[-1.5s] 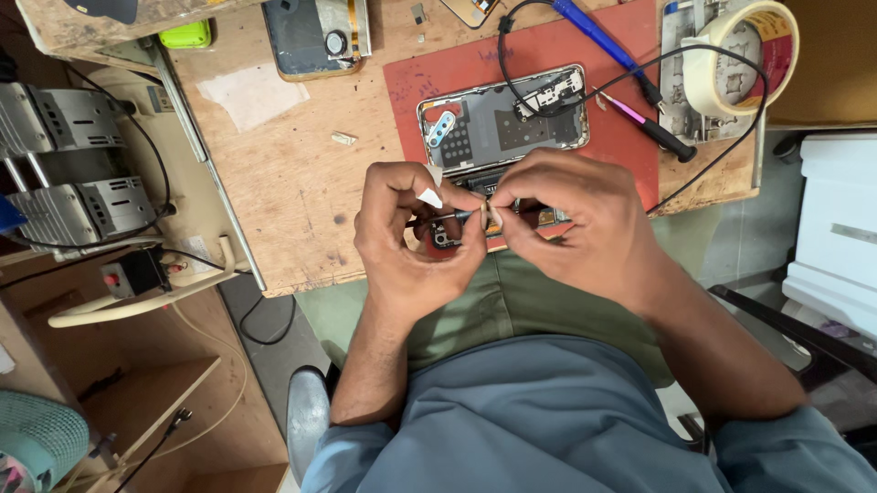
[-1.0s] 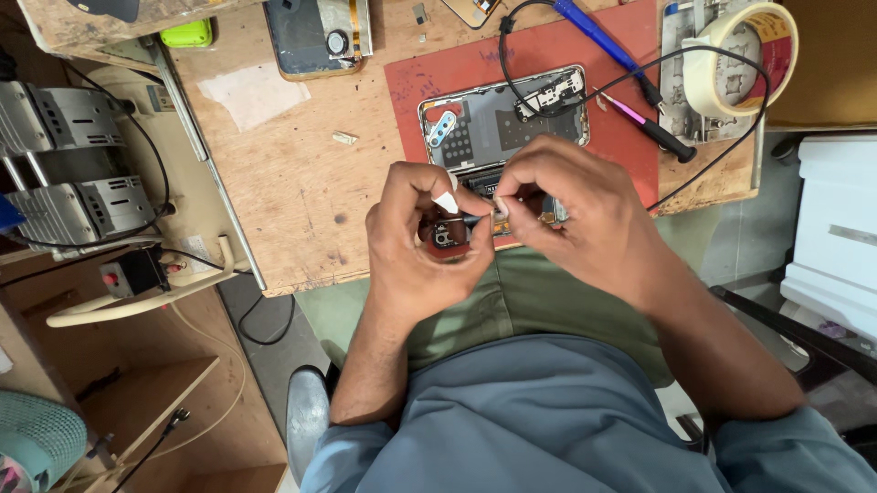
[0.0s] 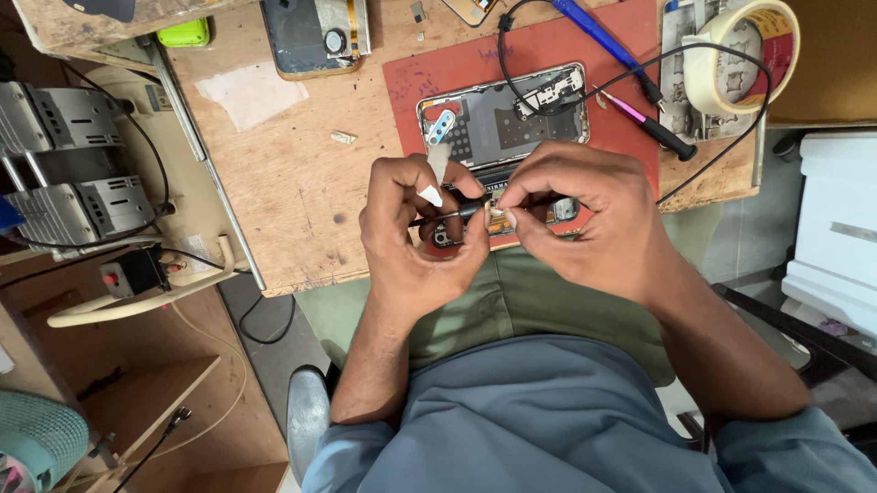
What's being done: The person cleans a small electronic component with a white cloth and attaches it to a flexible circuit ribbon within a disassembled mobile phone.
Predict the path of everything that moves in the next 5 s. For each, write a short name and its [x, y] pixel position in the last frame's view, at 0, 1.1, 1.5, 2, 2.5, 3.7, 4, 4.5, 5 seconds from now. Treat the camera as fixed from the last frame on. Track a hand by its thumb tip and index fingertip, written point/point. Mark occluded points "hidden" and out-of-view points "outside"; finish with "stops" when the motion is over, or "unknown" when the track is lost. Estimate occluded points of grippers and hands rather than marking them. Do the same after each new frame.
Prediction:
black test probe with cable: [470, 208] [474, 218] [474, 217] [472, 214] [472, 217] [473, 213] [491, 227] [508, 257] [504, 239]
white strip of tape: [436, 173] [446, 186] [444, 186] [442, 182] [448, 182] [441, 186] [469, 191] [512, 199] [542, 158]
left hand: [486, 212]/[431, 190] [492, 218]/[438, 200] [492, 219]/[439, 201] [491, 213]/[439, 196] [486, 219]/[440, 198] [490, 214]/[441, 192] [504, 230]/[465, 193] [517, 266]/[509, 176] [512, 246]/[515, 146]
right hand: [517, 214]/[508, 199] [514, 208]/[510, 189] [518, 219]/[513, 199] [522, 215]/[517, 203] [514, 210]/[518, 201] [524, 199]/[517, 177] [523, 198]/[495, 149] [524, 186]/[524, 163] [564, 156]/[579, 134]

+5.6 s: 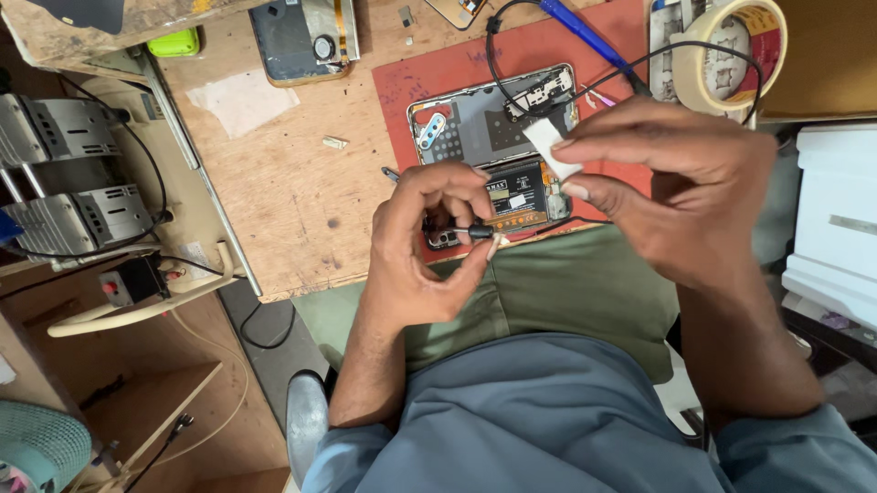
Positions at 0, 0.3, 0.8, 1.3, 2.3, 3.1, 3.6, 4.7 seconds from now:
black test probe with cable: [480, 233] [471, 224] [473, 231] [473, 230] [474, 238] [479, 234] [493, 167] [479, 171]
white strip of tape: [552, 148] [544, 175] [542, 159] [518, 186] [509, 204] [495, 214] [512, 166] [494, 175]
left hand: [492, 242]/[472, 179] [495, 246]/[465, 184] [495, 242]/[473, 207] [492, 239]/[483, 221] [494, 247]/[480, 227] [493, 240]/[495, 221] [473, 189]/[426, 142] [477, 183]/[475, 164]
right hand: [568, 178]/[570, 144] [566, 179]/[562, 172] [542, 175]/[552, 154] [537, 191]/[533, 175] [533, 205]/[523, 188] [517, 240]/[503, 221] [523, 180]/[521, 170] [502, 197]/[502, 182]

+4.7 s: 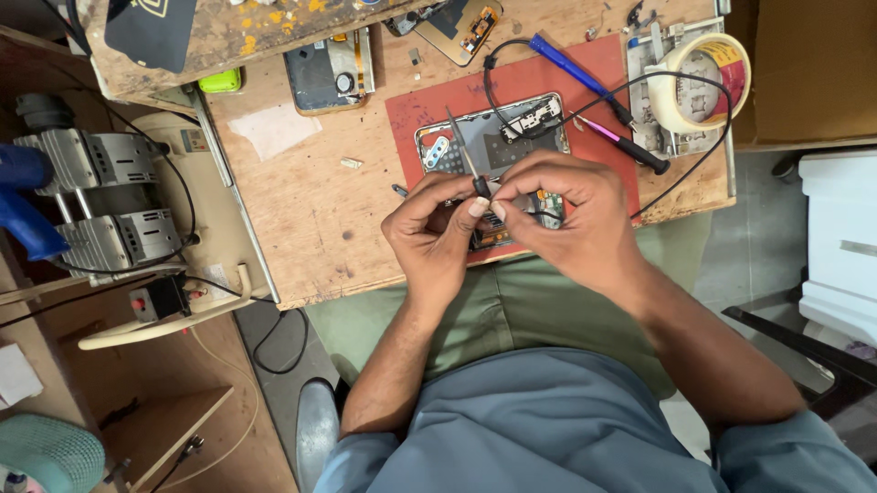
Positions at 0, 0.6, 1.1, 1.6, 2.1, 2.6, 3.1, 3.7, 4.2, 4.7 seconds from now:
white strip of tape: [495, 190] [493, 196] [497, 173] [505, 175] [504, 184] [522, 187] [510, 185] stops
left hand: [480, 198]/[478, 181] [477, 199]/[472, 183] [469, 196]/[466, 187] [465, 196]/[464, 184] [465, 196]/[466, 185] [470, 202]/[471, 190] [466, 193]/[466, 177] stops
right hand: [502, 210]/[502, 197] [505, 214]/[506, 201] [517, 196]/[504, 185] [530, 193]/[516, 183] [524, 205]/[513, 195] [528, 202]/[514, 180] [523, 193]/[508, 181] [511, 191]/[506, 177] [507, 191]/[500, 178] [504, 196]/[494, 180]

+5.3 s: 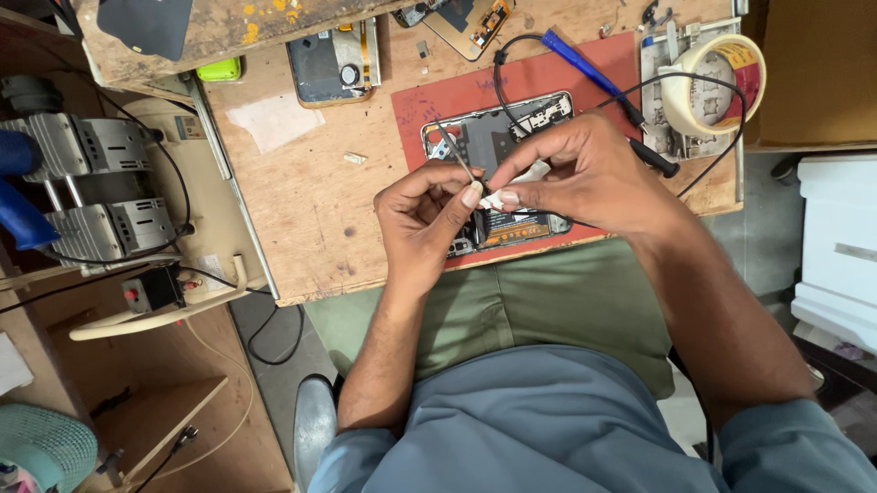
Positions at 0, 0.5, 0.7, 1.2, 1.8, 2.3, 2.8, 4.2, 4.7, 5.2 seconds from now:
black test probe with cable: [480, 189] [479, 184] [478, 183] [477, 185] [471, 196] [465, 204] [463, 202] [468, 209] [476, 191] [476, 191]
white strip of tape: [515, 185] [512, 184] [510, 187] [518, 180] [519, 193] [504, 214] [497, 213] [487, 213] [496, 217] [491, 218]
left hand: [473, 191]/[471, 177] [473, 189]/[468, 178] [474, 190]/[467, 180] [473, 189]/[466, 181] [481, 210]/[478, 195] [476, 213]/[478, 202] [476, 209]/[472, 199] [485, 215]/[474, 204] [478, 216]/[479, 196] [470, 208]/[474, 195]
right hand: [508, 198]/[496, 180] [484, 234]/[493, 182] [471, 214]/[490, 170] [492, 198]/[497, 157] [495, 202]/[501, 183] [517, 209]/[492, 195] [506, 212]/[492, 200] [497, 213]/[498, 198] [500, 205]/[501, 193] [497, 203]/[502, 193]

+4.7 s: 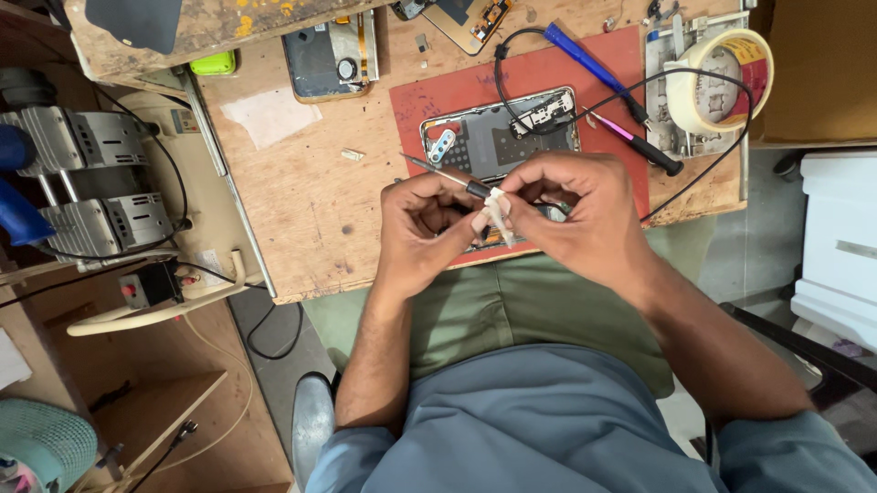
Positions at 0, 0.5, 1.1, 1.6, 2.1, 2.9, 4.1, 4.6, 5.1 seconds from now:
left hand: [481, 214]/[481, 194] [472, 206]/[477, 193] [484, 208]/[477, 201] [483, 206]/[484, 196] [479, 199]/[475, 205] [489, 208]/[483, 205] [488, 215]/[480, 210] stops

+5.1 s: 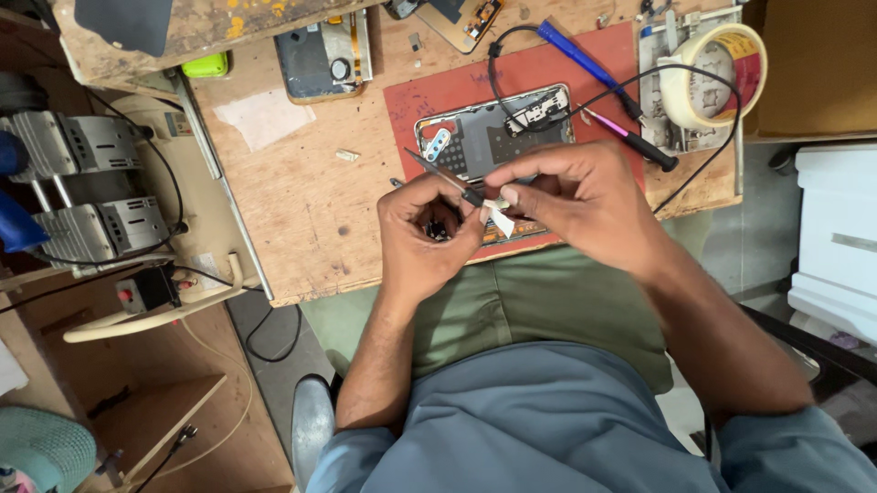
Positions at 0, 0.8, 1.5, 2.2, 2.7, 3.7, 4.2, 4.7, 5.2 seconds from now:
black test probe with cable: [473, 197] [472, 191] [475, 192] [469, 190] [475, 201] [465, 214] [462, 215] [460, 212] [464, 200]
white strip of tape: [500, 218] [494, 200] [495, 205] [491, 210] [498, 211] [493, 226] [488, 221] [481, 212] [486, 209]
left hand: [483, 209]/[471, 212] [482, 204]/[471, 210] [484, 207]/[474, 212] [484, 205]/[467, 206] [486, 210]/[471, 213] [474, 218]/[455, 231] [478, 227]/[463, 223] [475, 223]/[452, 231] [483, 221]/[469, 213]
right hand: [509, 196]/[493, 181] [512, 202]/[517, 191] [507, 196]/[510, 183] [512, 220]/[502, 200] [507, 220]/[496, 225] [513, 226]/[499, 216] [508, 218]/[500, 207] [500, 213]/[498, 197] [502, 211]/[506, 198]

